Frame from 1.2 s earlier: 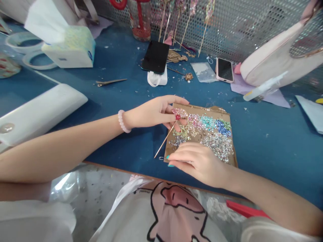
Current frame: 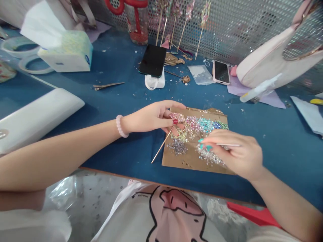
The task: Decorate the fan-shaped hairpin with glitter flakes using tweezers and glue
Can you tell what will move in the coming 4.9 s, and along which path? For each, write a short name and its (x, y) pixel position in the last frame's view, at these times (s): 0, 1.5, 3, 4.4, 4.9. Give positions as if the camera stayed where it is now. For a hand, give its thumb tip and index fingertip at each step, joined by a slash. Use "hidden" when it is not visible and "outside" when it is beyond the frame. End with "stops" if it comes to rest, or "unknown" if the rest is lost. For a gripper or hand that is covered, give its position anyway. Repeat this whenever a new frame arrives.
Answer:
fan-shaped glitter hairpin: (176, 118) (179, 128) (181, 131) stops
metal tweezers: (220, 145) (226, 140) (225, 150) (226, 156) (225, 157)
left hand: (177, 122)/(186, 109) (179, 132)/(189, 126) (180, 135)/(191, 130) stops
right hand: (208, 143)/(202, 145) (217, 143)/(215, 141) (218, 153)/(215, 154) (220, 158)/(216, 160) (220, 158)/(215, 160)

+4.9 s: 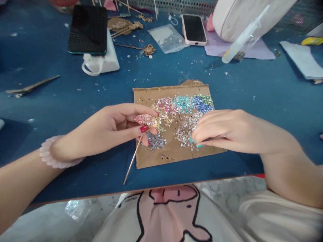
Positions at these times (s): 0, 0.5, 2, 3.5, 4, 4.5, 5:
fan-shaped glitter hairpin: (146, 122) (146, 122) (146, 123) (148, 125) (153, 138) (154, 145) (154, 146)
metal tweezers: (208, 139) (207, 140) (199, 146) (205, 148) (213, 136) (210, 151) (209, 153)
left hand: (147, 127)/(158, 117) (147, 127)/(158, 117) (146, 128)/(158, 118) (150, 132)/(156, 119) (155, 147)/(164, 131) (155, 155)/(170, 141) (155, 156)/(170, 146)
right hand: (201, 144)/(198, 146) (202, 142)/(198, 145) (190, 148)/(189, 153) (194, 152)/(191, 156) (190, 139)/(186, 142) (187, 147)/(179, 152) (186, 148)/(176, 154)

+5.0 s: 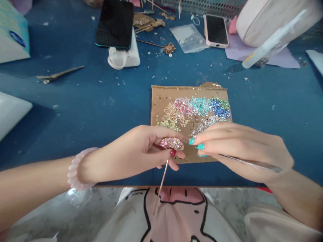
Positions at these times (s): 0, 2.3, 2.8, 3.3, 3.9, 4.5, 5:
fan-shaped glitter hairpin: (171, 145) (167, 135) (169, 135) (167, 135) (169, 133) (170, 136) (169, 136)
metal tweezers: (237, 159) (221, 241) hidden hidden (271, 137) (260, 139) (260, 136)
left hand: (172, 155)/(188, 147) (173, 142)/(176, 131) (176, 142)/(182, 132) (176, 141)/(183, 131) (174, 144)/(183, 132) (174, 147)/(185, 134) (173, 142)/(184, 129)
right hand: (208, 151)/(200, 156) outside unknown

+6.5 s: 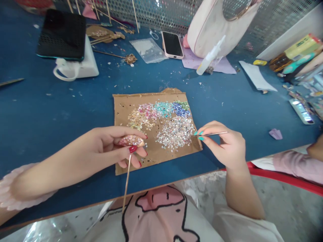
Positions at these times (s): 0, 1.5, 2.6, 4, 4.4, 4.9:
fan-shaped glitter hairpin: (131, 143) (131, 147) (131, 150) stops
metal tweezers: (208, 134) (184, 140) (180, 138) stops
cardboard sheet with glitter flakes: (156, 129) (139, 123) (136, 124) stops
left hand: (136, 148)/(147, 136) (135, 153)/(148, 144) (135, 154)/(148, 149) (134, 157)/(146, 152) (136, 156)/(146, 155) (136, 155)/(145, 156)
right hand: (201, 137)/(201, 135) (181, 145)/(180, 142) (174, 142)/(171, 144) (172, 141)/(168, 142) (173, 141)/(169, 144) (174, 141)/(170, 144)

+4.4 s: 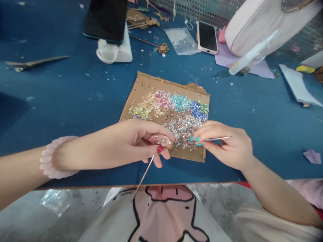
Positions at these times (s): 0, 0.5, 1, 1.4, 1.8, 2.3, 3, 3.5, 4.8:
metal tweezers: (208, 140) (209, 140) (208, 149) (207, 149) (207, 150) (207, 151) stops
right hand: (200, 141)/(199, 144) (201, 141)/(200, 143) (199, 150)/(195, 154) (200, 150)/(197, 154) (199, 151)/(196, 154) (199, 152)/(196, 155) stops

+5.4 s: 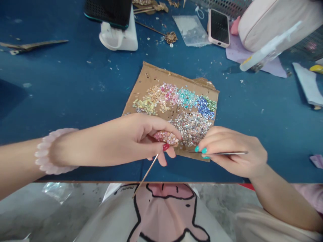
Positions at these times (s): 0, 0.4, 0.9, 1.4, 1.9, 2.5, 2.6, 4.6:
metal tweezers: (216, 154) (215, 155) (216, 154) (216, 154) (215, 154) (216, 154) (216, 154) (218, 147)
right hand: (207, 154)/(204, 156) (208, 155)/(204, 157) (209, 154)/(205, 157) (207, 155)/(205, 156) (207, 154)/(203, 157) (206, 154)/(203, 156) (207, 153)/(204, 156) (206, 147)/(204, 150)

